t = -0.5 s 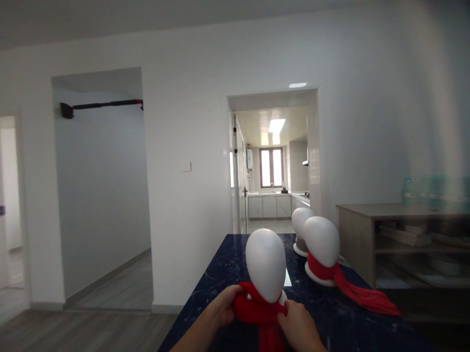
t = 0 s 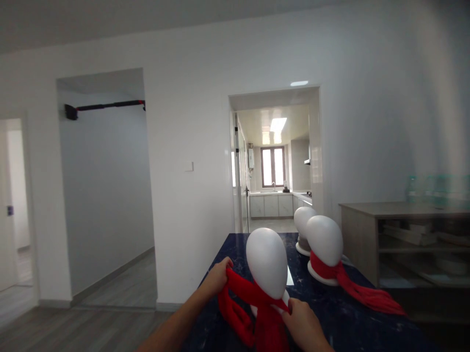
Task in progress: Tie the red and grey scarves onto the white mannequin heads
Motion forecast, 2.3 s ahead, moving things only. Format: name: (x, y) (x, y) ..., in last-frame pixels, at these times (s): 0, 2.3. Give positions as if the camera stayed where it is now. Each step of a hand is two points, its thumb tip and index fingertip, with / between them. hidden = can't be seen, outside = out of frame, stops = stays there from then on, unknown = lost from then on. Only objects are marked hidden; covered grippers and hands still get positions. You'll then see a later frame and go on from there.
bright red scarf: (250, 305) (277, 313)
left hand: (238, 269)/(237, 272) (271, 316)/(267, 303)
right hand: (284, 309)/(286, 316) (287, 327)/(285, 323)

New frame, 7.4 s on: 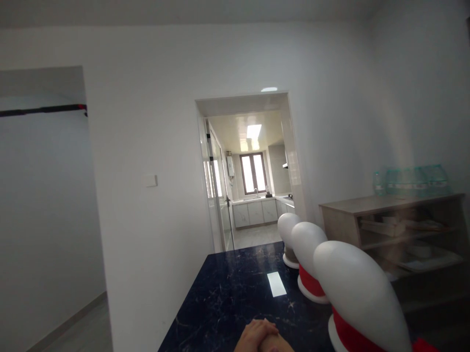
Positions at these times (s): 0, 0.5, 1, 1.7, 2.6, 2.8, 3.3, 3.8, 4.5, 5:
white mannequin head: (360, 296) (360, 296) (360, 296) (360, 296) (360, 296) (360, 296) (260, 242) (248, 272) stops
bright red scarf: (356, 339) (356, 339) (356, 339) (356, 339) (356, 339) (356, 339) (261, 269) (266, 317) (256, 316) (258, 319)
left hand: outside/(279, 336) outside/(280, 336) outside/(278, 335) (254, 315)/(255, 311) (260, 334)/(266, 331) (264, 335)/(268, 328) (240, 308)/(236, 288) (243, 318)/(242, 305) (256, 314)/(259, 314) (252, 317)/(253, 308)

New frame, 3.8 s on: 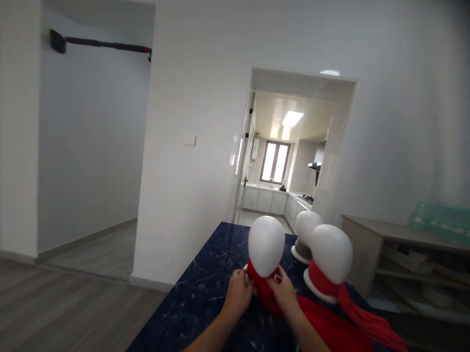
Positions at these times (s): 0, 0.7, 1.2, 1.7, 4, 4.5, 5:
white mannequin head: (266, 248) (271, 249) (271, 249) (271, 249) (275, 253) (292, 246) (312, 248)
bright red scarf: (267, 290) (261, 286) (262, 289) (261, 295) (251, 293) (249, 288) (256, 291)
left hand: (251, 283)/(251, 273) (267, 285)/(267, 285) (263, 285)/(264, 279) (236, 270)/(233, 271) (253, 311)/(257, 278) (230, 301)/(225, 286) (252, 298)/(250, 262)

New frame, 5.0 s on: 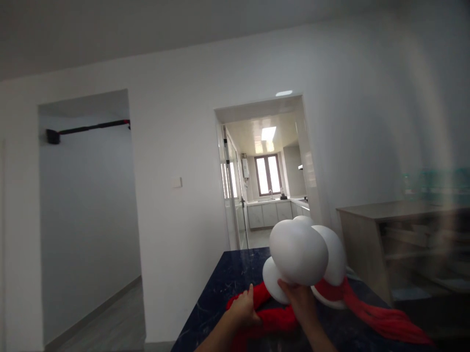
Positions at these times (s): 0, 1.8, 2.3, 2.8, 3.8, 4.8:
white mannequin head: (297, 255) (291, 257) (248, 257) (208, 253) hidden (217, 251)
bright red scarf: (266, 317) (241, 283) (234, 303) stops
left hand: (261, 327)/(255, 287) (247, 310)/(241, 286) (265, 300)/(244, 276) (219, 274)/(206, 269) unknown
right hand: (280, 280)/(285, 270) (276, 282)/(285, 279) (266, 307)/(264, 281) (263, 319)/(254, 310) (259, 326)/(251, 314) (262, 321)/(256, 310)

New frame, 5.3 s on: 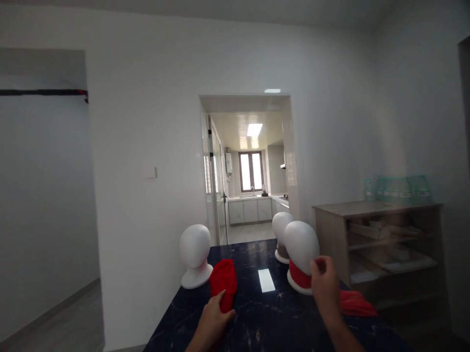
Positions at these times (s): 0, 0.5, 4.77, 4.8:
white mannequin head: (302, 249) (301, 250) (275, 271) (268, 271)
lighter red scarf: (347, 301) (314, 278) (235, 294) (235, 292)
left hand: (229, 312)/(223, 292) (237, 312)/(241, 299) outside/(241, 302) outside/(241, 301)
right hand: (309, 263)/(311, 263) (314, 282)/(313, 271) (271, 305)/(280, 281) (265, 310)/(274, 283)

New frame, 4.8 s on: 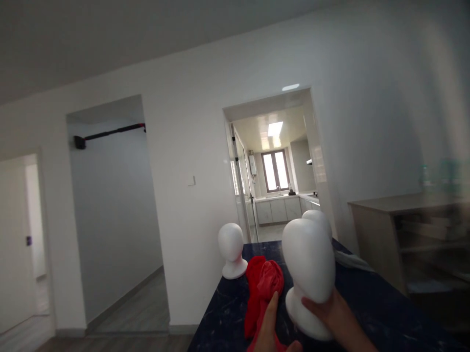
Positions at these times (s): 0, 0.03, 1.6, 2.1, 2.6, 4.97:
bright red scarf: (254, 293) (254, 293) (254, 293) (254, 293) (250, 274) (248, 274)
white mannequin head: (308, 266) (301, 266) hidden (220, 268) stops
lighter red scarf: (270, 284) (270, 282) (270, 282) (270, 275) (266, 262) (260, 284)
white mannequin head: (318, 221) (318, 221) (318, 221) (318, 221) (318, 221) (297, 251)
grey scarf: (350, 260) (350, 260) (350, 260) (350, 260) (350, 260) (308, 281)
right hand: (307, 297)/(314, 276) (300, 300)/(308, 277) (322, 293)/(318, 287) (328, 298)/(324, 296) (324, 293)/(321, 293) (320, 282)/(317, 277)

